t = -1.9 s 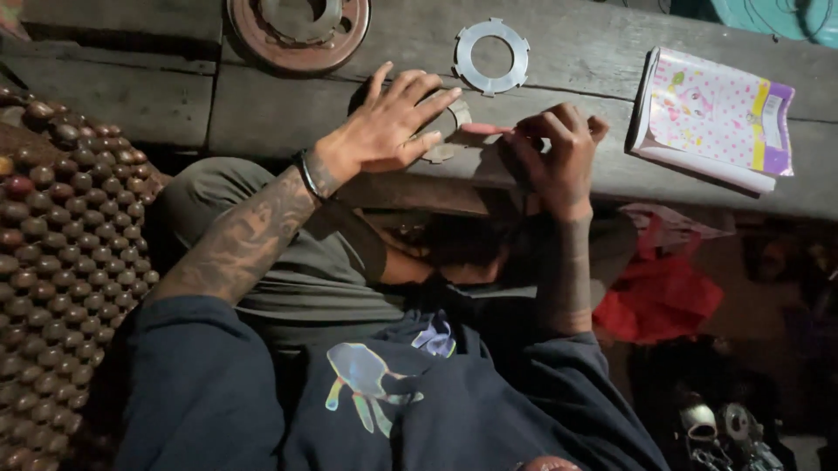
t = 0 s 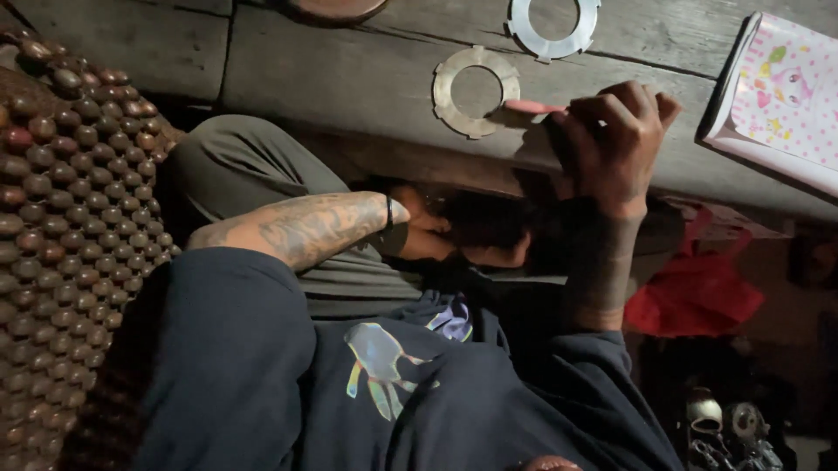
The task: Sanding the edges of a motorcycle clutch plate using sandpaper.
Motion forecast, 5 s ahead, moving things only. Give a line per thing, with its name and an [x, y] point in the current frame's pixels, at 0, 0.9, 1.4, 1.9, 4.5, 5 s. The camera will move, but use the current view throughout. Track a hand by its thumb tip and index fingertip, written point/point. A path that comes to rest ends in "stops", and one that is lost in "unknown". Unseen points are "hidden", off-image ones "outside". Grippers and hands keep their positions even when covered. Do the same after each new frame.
small pink-handled tool: [540, 107] [533, 108] [524, 120] [524, 122] [535, 116] [538, 113]
left hand: [436, 206]/[446, 208] [444, 204]/[451, 203] [435, 224]/[457, 211] [447, 223]/[443, 208] [448, 236]/[450, 215] [453, 226]/[455, 205]
right hand: [550, 115]/[571, 114] [542, 119]/[561, 113] [538, 123]/[555, 116] [538, 126]/[555, 119] [550, 123]/[563, 112] [550, 120]/[566, 110]

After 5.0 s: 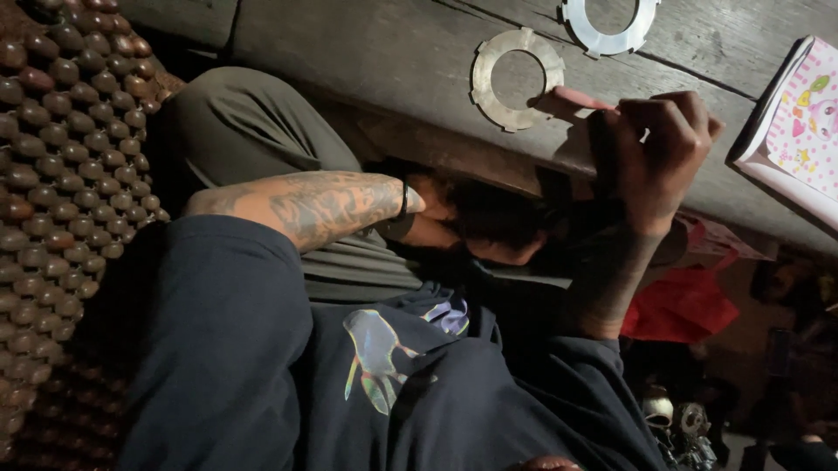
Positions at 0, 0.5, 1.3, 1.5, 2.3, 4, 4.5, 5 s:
left hand: [452, 208]/[456, 186] [451, 209]/[457, 188] [450, 186]/[463, 192] [449, 215]/[454, 203] [456, 210]/[456, 195] [450, 186]/[457, 173] [459, 209]/[466, 187] [455, 206]/[463, 191]

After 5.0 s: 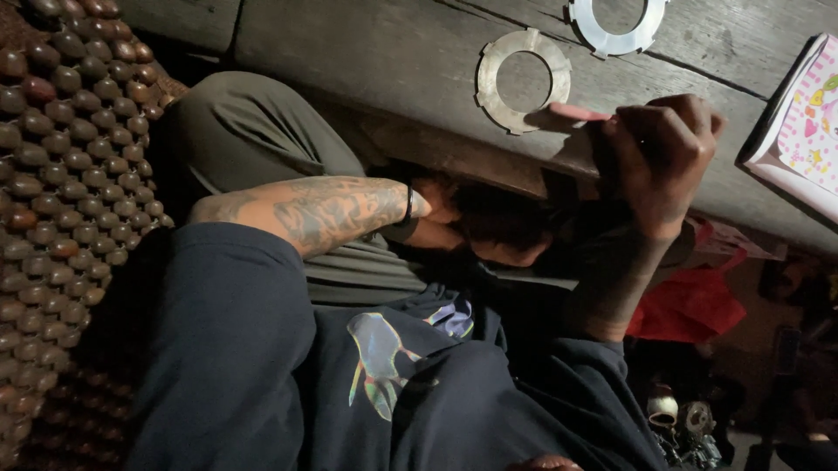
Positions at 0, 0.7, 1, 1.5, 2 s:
small pink-handled tool: [581, 114] [591, 100] [591, 97] [581, 110] [584, 107]

